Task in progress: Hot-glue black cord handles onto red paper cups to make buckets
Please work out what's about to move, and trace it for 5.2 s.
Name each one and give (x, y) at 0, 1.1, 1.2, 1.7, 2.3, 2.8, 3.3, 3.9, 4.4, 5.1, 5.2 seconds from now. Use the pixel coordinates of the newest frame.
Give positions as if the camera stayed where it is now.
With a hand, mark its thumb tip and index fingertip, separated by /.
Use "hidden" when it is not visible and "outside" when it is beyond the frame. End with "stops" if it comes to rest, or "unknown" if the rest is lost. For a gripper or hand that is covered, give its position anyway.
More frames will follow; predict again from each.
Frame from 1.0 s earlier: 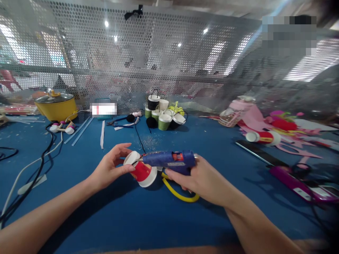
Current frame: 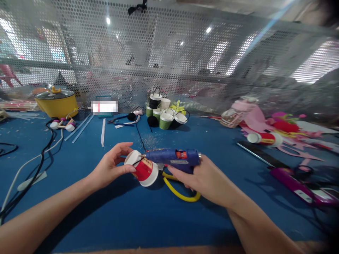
red paper cup: (142, 169) (143, 172) (143, 172) (144, 173) (145, 173) (144, 172) (144, 171) (145, 172) (143, 171) (141, 177) (141, 181)
blue hot glue gun: (176, 158) (177, 161) (179, 159) (180, 160) (179, 155) (180, 157) (179, 160) (177, 154) (180, 135) (172, 143) (172, 143)
black cord: (138, 162) (138, 164) (138, 164) (140, 167) (142, 168) (141, 167) (139, 167) (141, 168) (140, 164) (138, 163) (137, 166)
left hand: (136, 168)/(133, 146) (134, 172)/(134, 147) (134, 172)/(134, 147) (133, 175)/(135, 148) (133, 176)/(136, 149) (133, 176)/(135, 149) (133, 175)/(135, 149) (134, 177)/(136, 149) (133, 172)/(134, 147) stops
right hand: (168, 165)/(173, 174) (168, 172)/(178, 177) (168, 169)/(178, 175) (170, 169)/(185, 178) (168, 165)/(179, 173) (170, 168)/(182, 174) (172, 172)/(178, 177) (168, 164)/(177, 172) (173, 143)/(178, 149) (146, 163)/(145, 155) (141, 169)/(144, 163)

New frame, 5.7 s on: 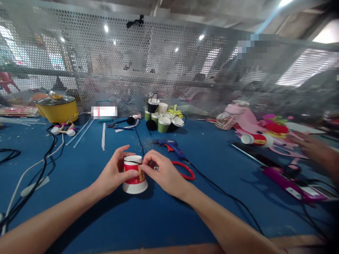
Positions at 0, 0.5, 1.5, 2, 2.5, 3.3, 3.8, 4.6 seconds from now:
red paper cup: (134, 175) (132, 174) (133, 178) (134, 182) (133, 185) (132, 184) (133, 178) (134, 178)
left hand: (139, 170)/(131, 148) (138, 167)/(130, 148) (138, 172)/(136, 151) (135, 173)/(138, 152) (133, 172)/(140, 154) (131, 172)/(140, 154) (133, 171)/(137, 153) (131, 165)/(137, 156)
right hand: (143, 165)/(146, 169) (145, 167)/(148, 171) (148, 166)/(149, 169) (149, 167)/(147, 165) (150, 168)/(146, 166) (149, 169)/(146, 169) (147, 164)/(143, 165) (147, 165)/(143, 166)

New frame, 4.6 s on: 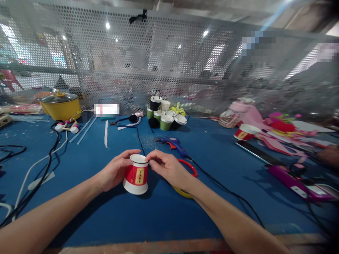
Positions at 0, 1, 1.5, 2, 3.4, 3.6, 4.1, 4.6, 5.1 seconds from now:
red paper cup: (137, 174) (136, 174) (136, 175) (136, 173) (137, 178) (138, 177) stops
black cord: (140, 163) (140, 164) (140, 164) (140, 161) (141, 161) (142, 163) (144, 171) (144, 171) (144, 167)
left hand: (134, 161)/(140, 153) (135, 164)/(140, 152) (138, 165)/(141, 151) (126, 147)/(127, 143) (144, 177)/(142, 150) (145, 179)/(143, 150) (140, 174)/(149, 148) (139, 173)/(151, 151) (137, 171)/(148, 153)
right hand: (150, 161)/(146, 163) (150, 162)/(144, 164) (150, 162)/(144, 164) (149, 161)/(145, 163) (149, 164)/(147, 164) (149, 165)/(147, 166) (147, 172)/(144, 175) (148, 172)/(141, 174) (158, 161)/(154, 162)

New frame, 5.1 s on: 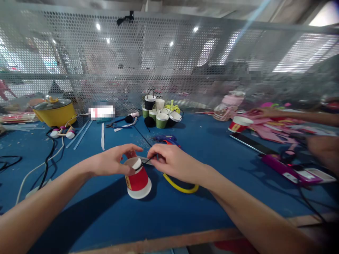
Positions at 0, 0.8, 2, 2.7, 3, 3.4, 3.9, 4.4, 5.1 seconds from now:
red paper cup: (137, 179) (138, 181) (137, 175) (152, 177) (151, 176) (151, 176) (150, 175) (150, 174) (142, 161)
blue hot glue gun: (168, 140) (170, 141) (172, 144) (166, 145) (166, 148) (166, 153) (166, 154) (166, 153) (172, 155)
black cord: (140, 167) (138, 174) (136, 165) (147, 167) (145, 165) (146, 164) (145, 164) (144, 162) (138, 155)
left hand: (134, 172)/(143, 153) (132, 177)/(147, 161) (133, 168)/(139, 151) (146, 171)/(140, 157) (144, 169)/(139, 156) (145, 167)/(140, 157) (144, 167)/(139, 156) (143, 167)/(140, 156) (137, 161)/(132, 147)
right hand: (153, 160)/(149, 162) (170, 139)/(172, 140) (159, 158)/(160, 159) (156, 159)/(150, 152) (156, 162)/(150, 159) (155, 166)/(147, 159) (155, 166)/(148, 161) (156, 166)/(149, 162) (161, 163)/(162, 168)

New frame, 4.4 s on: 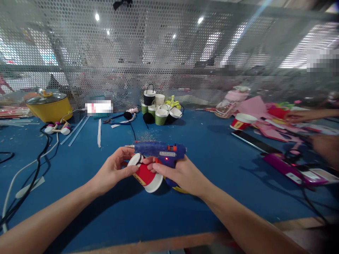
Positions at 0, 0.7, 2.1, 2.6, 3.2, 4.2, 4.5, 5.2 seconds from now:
red paper cup: (146, 174) (137, 160) (137, 160) (136, 160) (139, 160) (138, 160) (140, 162) (136, 160)
blue hot glue gun: (163, 152) (169, 153) (170, 155) (169, 158) (171, 154) (171, 154) (169, 151) (167, 158)
black cord: (140, 161) (134, 153) (132, 151) (131, 151) (133, 152) (133, 153) (134, 155) (132, 151)
left hand: (139, 166)/(136, 154) (132, 159)/(127, 144) (130, 157)/(126, 142) (130, 157)/(126, 142) (130, 161)/(128, 143) (130, 160)/(128, 142) (132, 163)/(129, 143) (131, 158)/(127, 141)
right hand: (152, 165)/(145, 160) (158, 162)/(159, 167) (158, 164)/(158, 167) (160, 163)/(157, 167) (162, 162)/(160, 167) (162, 161)/(164, 169) (162, 159)/(163, 167) (161, 164)/(160, 172)

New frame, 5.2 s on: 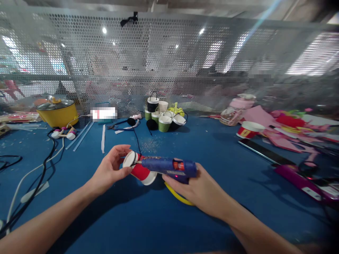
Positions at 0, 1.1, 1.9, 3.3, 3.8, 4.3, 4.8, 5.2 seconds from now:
red paper cup: (140, 169) (143, 170) (142, 178) (140, 201) (137, 189) (134, 186) stops
blue hot glue gun: (172, 168) (174, 149) hidden (172, 147) stops
black cord: (135, 159) (137, 161) (135, 163) (137, 177) (137, 171) (138, 170) stops
left hand: (134, 166)/(131, 148) (134, 169)/(132, 149) (132, 171)/(133, 152) (130, 183)/(141, 162) (133, 176)/(137, 157) (133, 167)/(136, 156) (136, 172)/(138, 158) (141, 177)/(140, 158)
right hand: (165, 174)/(164, 182) (166, 160)/(168, 166) (155, 154)/(155, 151) (146, 173)/(139, 173) (147, 170)/(143, 171) (146, 169)/(143, 171) (146, 169)/(142, 171) (146, 168)/(140, 168)

